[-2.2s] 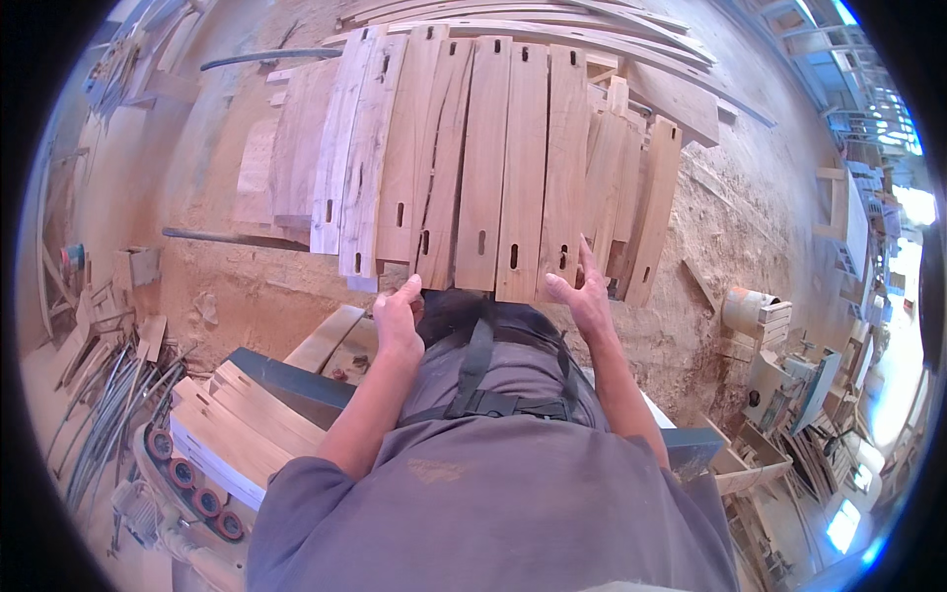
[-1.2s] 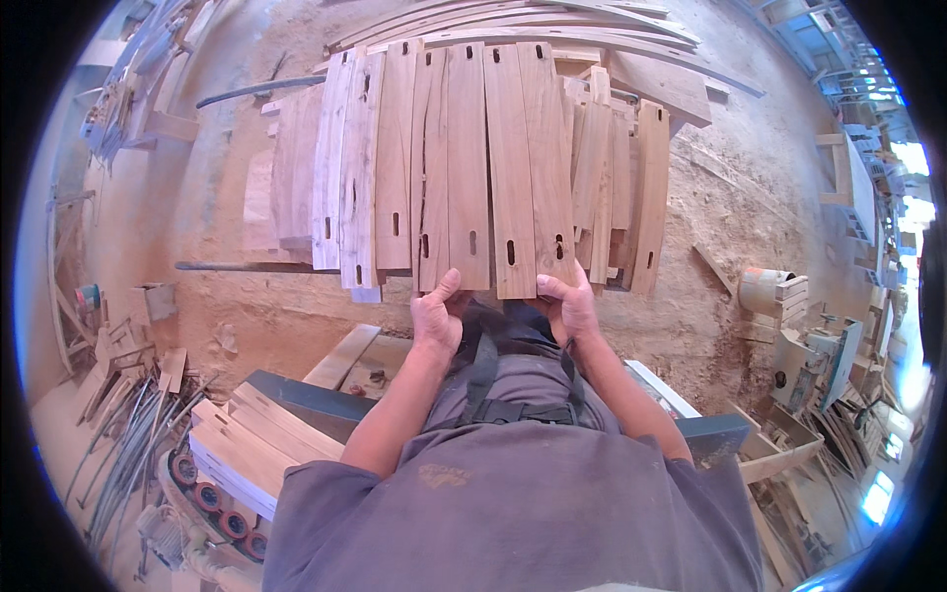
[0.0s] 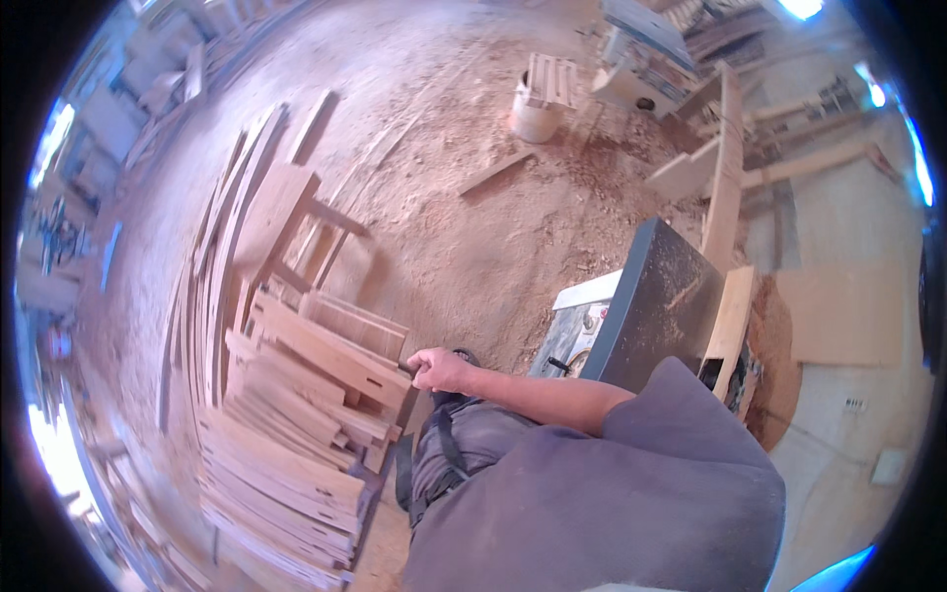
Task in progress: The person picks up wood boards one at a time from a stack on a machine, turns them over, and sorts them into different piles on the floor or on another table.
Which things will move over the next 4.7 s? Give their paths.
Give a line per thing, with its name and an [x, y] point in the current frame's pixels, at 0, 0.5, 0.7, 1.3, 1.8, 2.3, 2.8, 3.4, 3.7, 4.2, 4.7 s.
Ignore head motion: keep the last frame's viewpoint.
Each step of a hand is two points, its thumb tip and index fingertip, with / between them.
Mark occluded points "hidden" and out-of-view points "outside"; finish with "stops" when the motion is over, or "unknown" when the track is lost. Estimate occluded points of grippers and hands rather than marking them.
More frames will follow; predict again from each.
grooved curved wooden board: [534, 78] [534, 78] [534, 78] [534, 78] [534, 78] [542, 72] [539, 70] [547, 53] [547, 53] [547, 53] [540, 68]
grooved curved wooden board: [546, 80] [546, 80] [546, 80] [546, 80] [546, 80] [546, 80] [546, 80] [558, 74] [556, 61] [546, 62] [557, 72]
left hand: [406, 487]/[417, 483] [424, 362]/[424, 362] [438, 356]/[434, 357] [412, 254]/[409, 256] [469, 51]/[458, 60] [536, 93]/[520, 95] [537, 92]/[520, 86] [558, 82]/[547, 81] [555, 70]/[548, 77] [536, 67]/[543, 78] [543, 78]/[530, 76]
right hand: [414, 384]/[408, 365] [499, 281]/[499, 276] [515, 222]/[512, 225] [563, 126]/[559, 131] [545, 114]/[543, 124] [532, 110]/[532, 115] [533, 112]/[535, 117] [552, 105]/[554, 112] [544, 83]/[549, 93] [560, 98]/[562, 82] [546, 87]/[561, 89]

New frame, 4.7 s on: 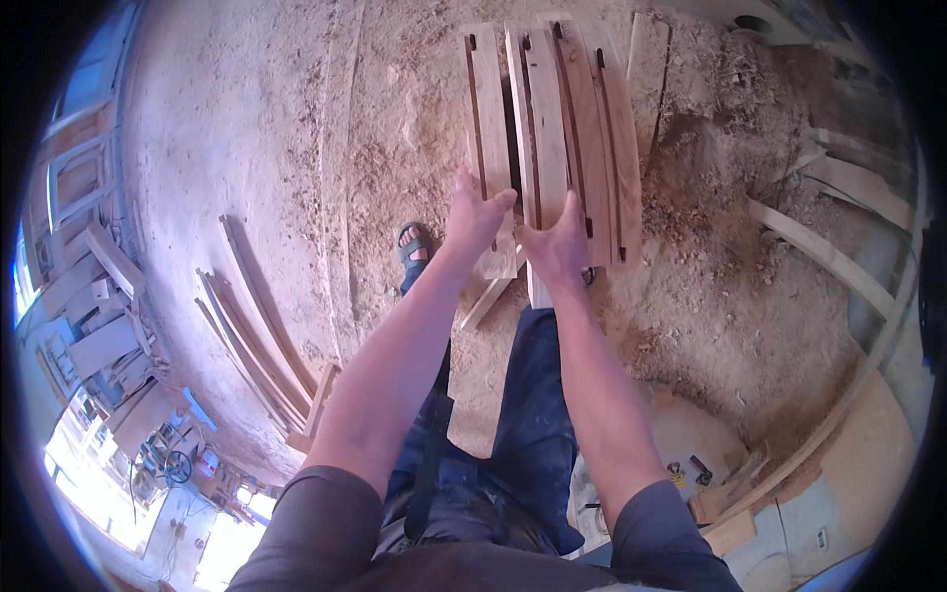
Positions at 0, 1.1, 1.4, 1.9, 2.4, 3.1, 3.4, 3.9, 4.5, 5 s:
grooved curved wooden board: [543, 160] [530, 140] stops
grooved curved wooden board: [618, 145] [618, 145] [618, 145] [618, 145] [615, 144] [728, 215] [800, 311] [628, 184] [592, 133] [603, 134]
left hand: [510, 193]/[472, 166] [502, 204]/[471, 176] [509, 206]/[459, 179] [530, 209]/[456, 175] [528, 210]/[452, 174] [625, 238]/[600, 162] [740, 325]/[742, 243] [647, 186]/[611, 172] [515, 207]/[479, 188] [520, 208]/[475, 184]
right hand: [526, 227]/[564, 193] [562, 267]/[572, 253] [549, 264]/[553, 256] [563, 272]/[565, 261] [622, 252]/[627, 239] [720, 312]/[784, 314] [776, 334]/[882, 303] [602, 283]/[648, 236] [587, 249]/[610, 233] [587, 256]/[594, 249]

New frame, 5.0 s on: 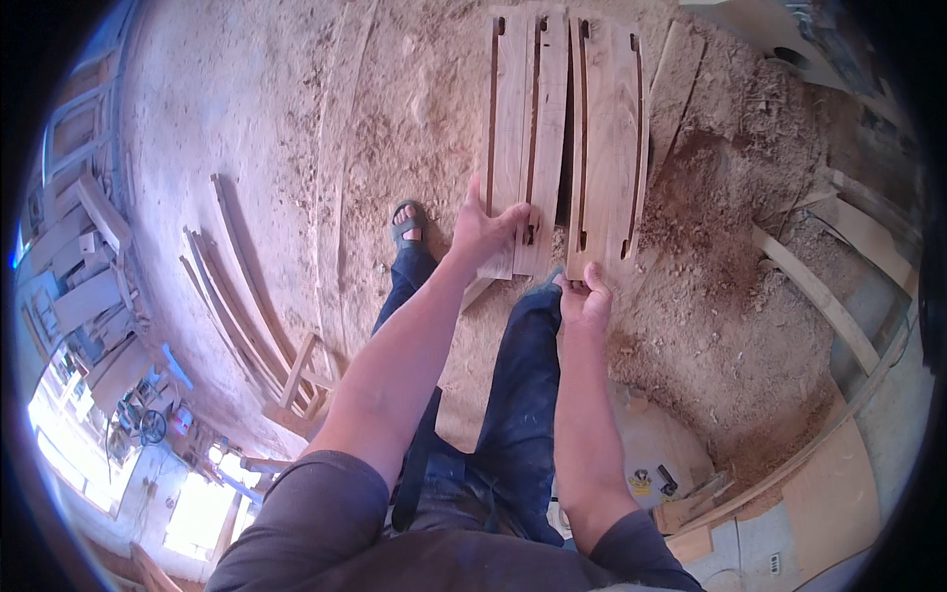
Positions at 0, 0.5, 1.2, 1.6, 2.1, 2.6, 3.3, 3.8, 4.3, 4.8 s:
grooved curved wooden board: [507, 136] [503, 132] [485, 142] [351, 303] [393, 537] [443, 564] [462, 591] outside [422, 585] [415, 576]
grooved curved wooden board: [546, 136] [539, 136] [523, 146] [400, 301] [406, 524] [448, 559] [456, 591] outside [420, 587] [410, 580]
left hand: [527, 210]/[482, 176] [554, 192]/[479, 144] [527, 199]/[459, 137] [409, 340]/[350, 268] [430, 535]/[379, 500] [474, 572]/[434, 558] [474, 586]/[465, 588] [457, 591]/outside [432, 585]/[420, 583] [418, 573]/[407, 573]
right hand: [586, 263]/[594, 255] [531, 266]/[532, 254] [523, 285]/[520, 267] [611, 411]/[607, 411] [562, 285]/[558, 270] [408, 553]/[399, 532] [451, 589]/[449, 575] [437, 590]/[435, 578] [414, 585]/[406, 573] [437, 575]/[428, 567]

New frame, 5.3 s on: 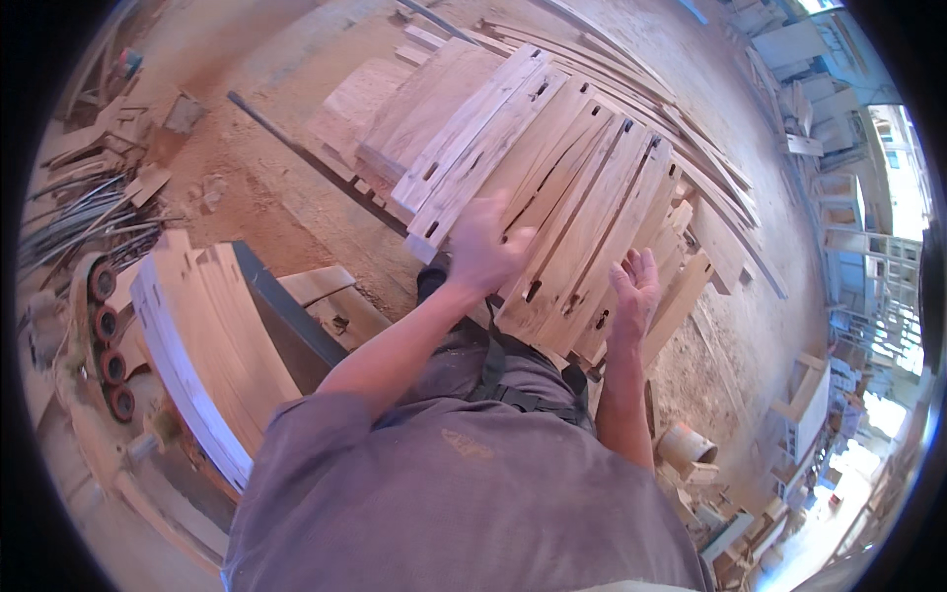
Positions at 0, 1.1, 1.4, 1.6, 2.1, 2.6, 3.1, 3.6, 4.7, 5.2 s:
grooved curved wooden board: [614, 241] [614, 241] [614, 241] [614, 241] [608, 242] [627, 250] [640, 248] [562, 201] [553, 207] [528, 195]
pale knotty slotted board: [481, 160] [368, 135] [446, 49] [521, 120] [507, 207] [509, 208] [527, 197] [506, 182] [491, 178] [454, 158]
left hand: [532, 233]/[504, 194] [310, 150]/[199, 56] [424, 66]/outside [485, 176]/[473, 116] [514, 191]/[524, 182] [495, 169]/[535, 196] [535, 183]/[547, 184] [524, 169]/[532, 164] [497, 190]/[505, 145] [459, 169]/[459, 128]
right hand: [614, 266]/[643, 250] [407, 180]/[454, 109] [413, 162]/[497, 116] [486, 156]/[536, 141] [569, 285]/[607, 281] [623, 305]/[617, 282] [640, 302]/[632, 272] [543, 237]/[555, 220] [539, 237]/[574, 218] [488, 243]/[530, 202]

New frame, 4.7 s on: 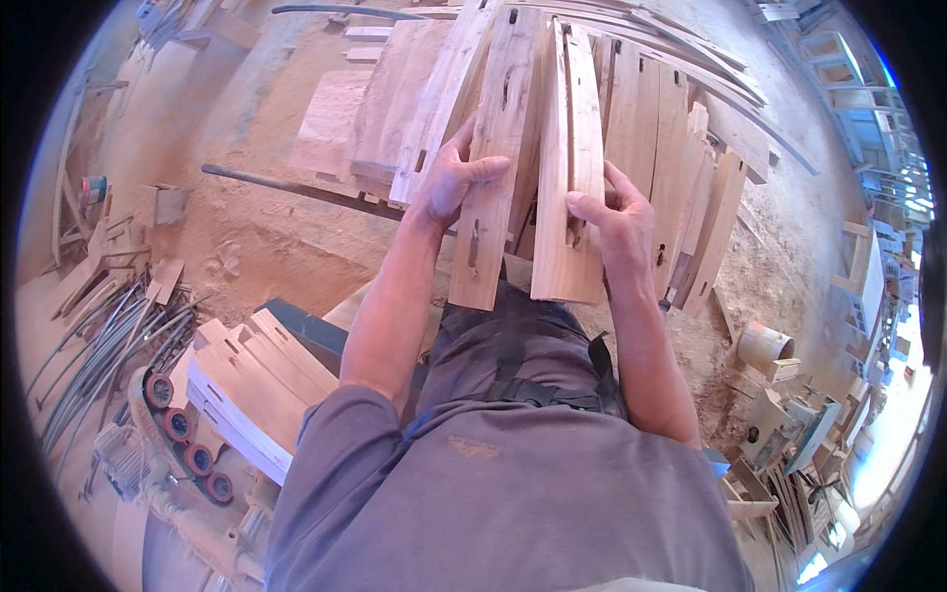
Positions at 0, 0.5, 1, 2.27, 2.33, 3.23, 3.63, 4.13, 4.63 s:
grooved curved wooden board: [613, 151] [613, 151] [613, 151] [613, 151] [613, 151] [613, 151] [613, 151] [612, 159] [641, 170]
grooved curved wooden board: [573, 160] [542, 155] [540, 151] [550, 149] [547, 147] [543, 150] [538, 151] [541, 155] [462, 141]
pale knotty slotted board: [497, 152] [451, 146] [368, 144] [379, 93] stops
pale slotted wooden board: [441, 96] [441, 96] [441, 96] [447, 78] [448, 79] [417, 88] [415, 92] stops
left hand: [509, 164]/[496, 112] [461, 156]/[441, 113] [381, 139]/[374, 111] [463, 118]/[427, 83] [466, 125]/[432, 90] [430, 131]/[371, 100] [418, 154]/[373, 122] [565, 201]/[513, 138] [462, 170]/[419, 118]
right hand: [572, 198]/[597, 162] [520, 218]/[546, 161] [535, 219]/[553, 168] [536, 225]/[551, 175] [536, 226]/[551, 176] [533, 224]/[550, 175] [545, 226]/[559, 181] [565, 241]/[618, 189] [641, 258]/[677, 194]

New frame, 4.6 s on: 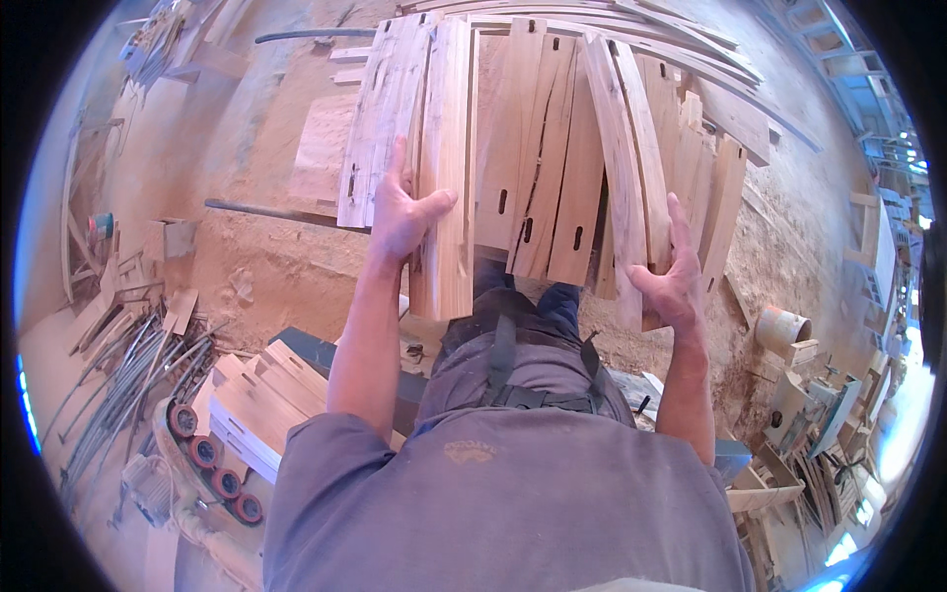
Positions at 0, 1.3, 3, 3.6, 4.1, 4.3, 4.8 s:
grooved curved wooden board: [447, 166] [473, 128] [453, 129] [450, 145] [432, 153] [436, 156] [446, 177]
tan slotted wooden board: [507, 133] [507, 133] [500, 136] [517, 137] [503, 130] [494, 131] [467, 136]
left hand: [450, 196]/[405, 144] [471, 216]/[423, 190] [449, 230]/[466, 221] [421, 246]/[453, 238] [419, 243]/[450, 231] [428, 242]/[443, 236] [460, 241]/[437, 227]
right hand: [639, 266]/[672, 196] [633, 273]/[662, 205] [496, 235]/[526, 187] [523, 233]/[550, 174] [565, 220]/[504, 187] [523, 218]/[517, 168] [495, 238]/[505, 161]

